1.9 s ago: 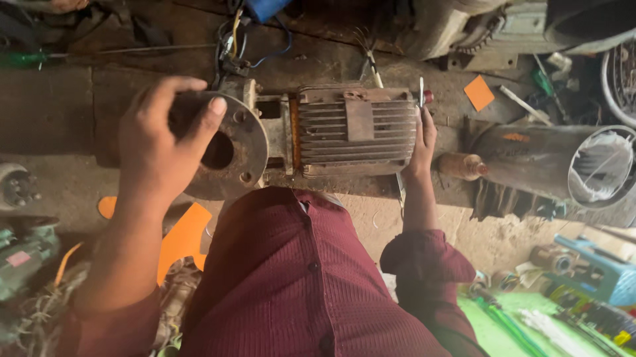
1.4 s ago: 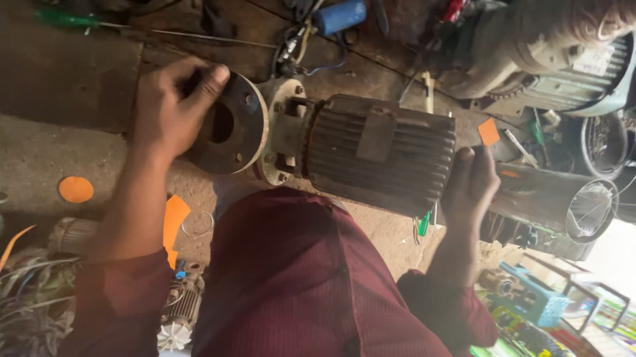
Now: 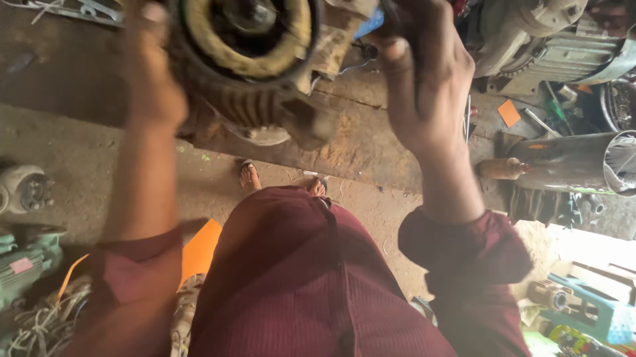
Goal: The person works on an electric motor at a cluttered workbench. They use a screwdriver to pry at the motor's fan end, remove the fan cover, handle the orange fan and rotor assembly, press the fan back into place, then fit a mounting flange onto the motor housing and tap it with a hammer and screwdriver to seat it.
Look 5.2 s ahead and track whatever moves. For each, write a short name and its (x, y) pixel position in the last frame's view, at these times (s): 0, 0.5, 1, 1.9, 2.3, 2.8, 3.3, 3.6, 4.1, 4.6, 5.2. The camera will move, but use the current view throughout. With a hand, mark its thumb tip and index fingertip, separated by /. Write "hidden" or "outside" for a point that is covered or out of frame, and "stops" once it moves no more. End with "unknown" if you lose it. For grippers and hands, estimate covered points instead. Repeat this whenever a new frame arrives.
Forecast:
finned motor housing with orange paper on its winding: (248, 50) (239, 69) (231, 87) (229, 59) (231, 74) (240, 68) (261, 63) (254, 68) (348, 109) (405, 140) (413, 143)
flanged pump body with rotor: (260, 127) (283, 114) (302, 104) (304, 102) (225, 70) (246, 65) (196, 61) (222, 63) (261, 66) (312, 111) (322, 117)
right hand: (382, 44)/(396, 17) (395, 114)/(412, 89) (386, 125)/(397, 111) (346, 138)/(357, 84) (332, 169)/(334, 96) (265, 140)/(286, 91) (256, 14)/outside (263, 38)/outside (411, 74)/(431, 86) (485, 141)/(477, 152) (469, 139)/(456, 139)

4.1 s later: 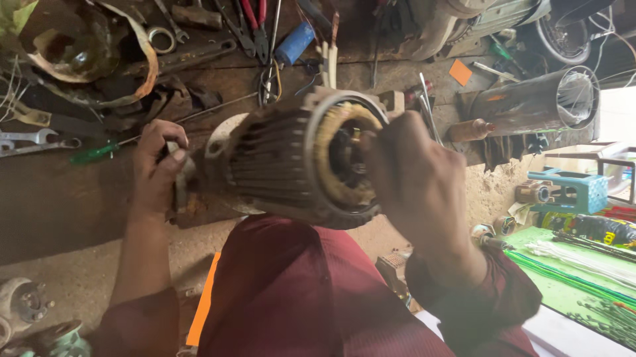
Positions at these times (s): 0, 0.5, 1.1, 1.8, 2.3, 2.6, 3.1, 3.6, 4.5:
finned motor housing with orange paper on its winding: (313, 159) (373, 150) (380, 146) (391, 147) (386, 149) (388, 145) (397, 144) stops
flanged pump body with rotor: (214, 164) (303, 148) (346, 153) (379, 137) (371, 135) (397, 146) (412, 170) (399, 187) (94, 193)
left hand: (189, 158)/(184, 144) (301, 154)/(277, 145) (298, 136)/(269, 121) (316, 141)/(294, 127) (314, 149)/(292, 130) (335, 164)/(307, 140) (339, 184)/(315, 160) (335, 175)/(313, 157) (62, 178)/(48, 160)
right hand: (369, 137)/(391, 145) (447, 122)/(443, 135) (431, 118)/(418, 120) (419, 133)/(410, 114) (415, 137)/(411, 119) (423, 134)/(416, 121) (389, 189)/(392, 174) (328, 191)/(340, 174) (91, 230)/(132, 191)

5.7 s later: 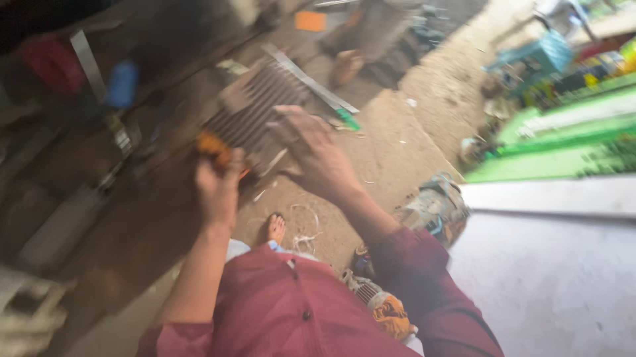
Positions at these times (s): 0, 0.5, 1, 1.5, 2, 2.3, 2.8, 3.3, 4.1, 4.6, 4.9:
finned motor housing with orange paper on its winding: (253, 114) (252, 117) (187, 190) (200, 164) (234, 136) (234, 126) (243, 124) (246, 125) (259, 130) (258, 131) (250, 122)
left hand: (240, 147)/(229, 144) (248, 129)/(234, 116) (177, 211)/(155, 189) (240, 162)/(208, 189) (286, 123)/(257, 135) (275, 109)/(232, 104) (215, 155)/(195, 136) (211, 141)/(224, 134) (244, 121)/(241, 121) (235, 120)/(242, 116) (214, 133)/(226, 124)
right hand: (278, 175)/(268, 122) (277, 156)/(230, 100) (210, 208)/(176, 196) (244, 189)/(230, 126) (292, 157)/(271, 112) (299, 149)/(276, 115) (285, 132)/(275, 109) (264, 156)/(248, 123) (267, 155)/(253, 127) (268, 156)/(254, 126) (247, 168)/(248, 128)

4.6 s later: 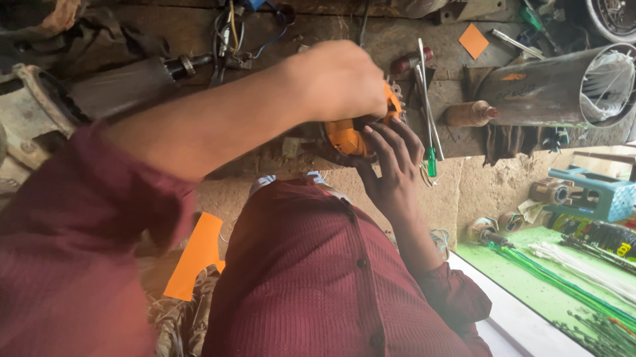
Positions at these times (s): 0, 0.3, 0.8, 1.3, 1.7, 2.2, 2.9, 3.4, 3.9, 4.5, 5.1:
left hand: (356, 108)/(363, 107) (335, 115)/(351, 114) (329, 125)/(336, 123) (334, 128)/(334, 125) (333, 131)/(340, 130) (324, 126)/(341, 126) (332, 138)/(332, 69) (340, 128)/(330, 88) (343, 110)/(332, 74) (343, 103)/(339, 78) (344, 106)/(337, 78)
right hand: (354, 158)/(368, 128) (332, 160)/(362, 127) (338, 151)/(356, 123) (350, 158)/(355, 135) (345, 153)/(353, 137) (345, 150)/(350, 136) (344, 144)/(352, 135) (345, 145)/(353, 134) (344, 152)/(369, 128) (366, 101)/(358, 71) (362, 94)/(359, 70)

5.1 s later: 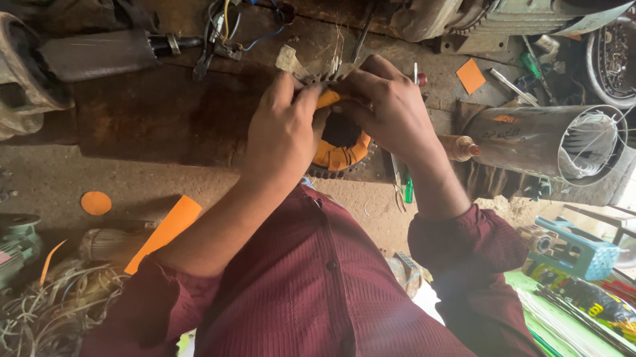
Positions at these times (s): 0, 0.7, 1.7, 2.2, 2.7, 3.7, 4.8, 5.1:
long screwdriver with green handle: (409, 183) (409, 183) (409, 183) (409, 183) (409, 183) (409, 183) (409, 183) (456, 161)
left hand: (322, 116)/(317, 86) (317, 103)/(316, 87) (345, 123)/(332, 81) (364, 140)/(360, 76) (366, 151)/(356, 84) (349, 166)/(348, 93) (351, 148)/(346, 93) (352, 150)/(348, 94)
right hand: (342, 107)/(342, 83) (351, 109)/(342, 80) (347, 107)/(352, 80) (372, 100)/(375, 73) (353, 154)/(361, 128) (409, 197)/(414, 181) (407, 172)/(417, 165) (403, 185)/(418, 181)

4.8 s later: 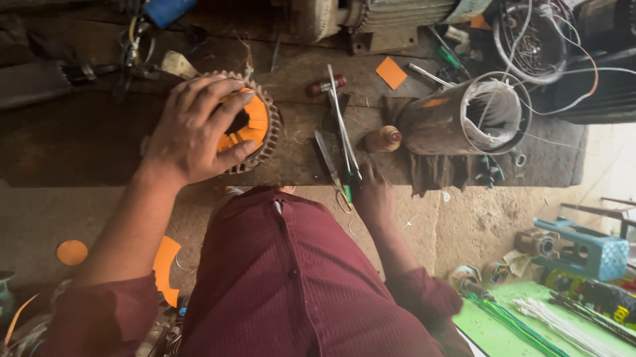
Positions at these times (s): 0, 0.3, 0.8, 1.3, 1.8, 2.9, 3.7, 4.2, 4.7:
finned motor housing with orange paper on its winding: (234, 121) (237, 123) (237, 124) (236, 127) (235, 125) (242, 124) (237, 125) (242, 127) (246, 128)
long screwdriver with green handle: (341, 137) (343, 136) (345, 116) (420, 211) (334, 158) (323, 172) (226, 82) (94, 160) hidden
left hand: (256, 145)/(245, 93) (257, 147)/(246, 94) (261, 149)/(251, 98) (263, 151)/(269, 106) (264, 147)/(276, 116) (264, 161)/(275, 116) (257, 149)/(257, 127) (263, 149)/(274, 118) (261, 139)/(269, 121)
right hand: (349, 175)/(358, 166) (349, 189)/(365, 184) (357, 159)/(369, 157) (401, 216)/(413, 207) (331, 182)/(344, 175) (435, 237)/(430, 200) (280, 141)/(275, 96) (216, 222)/(232, 151) unknown

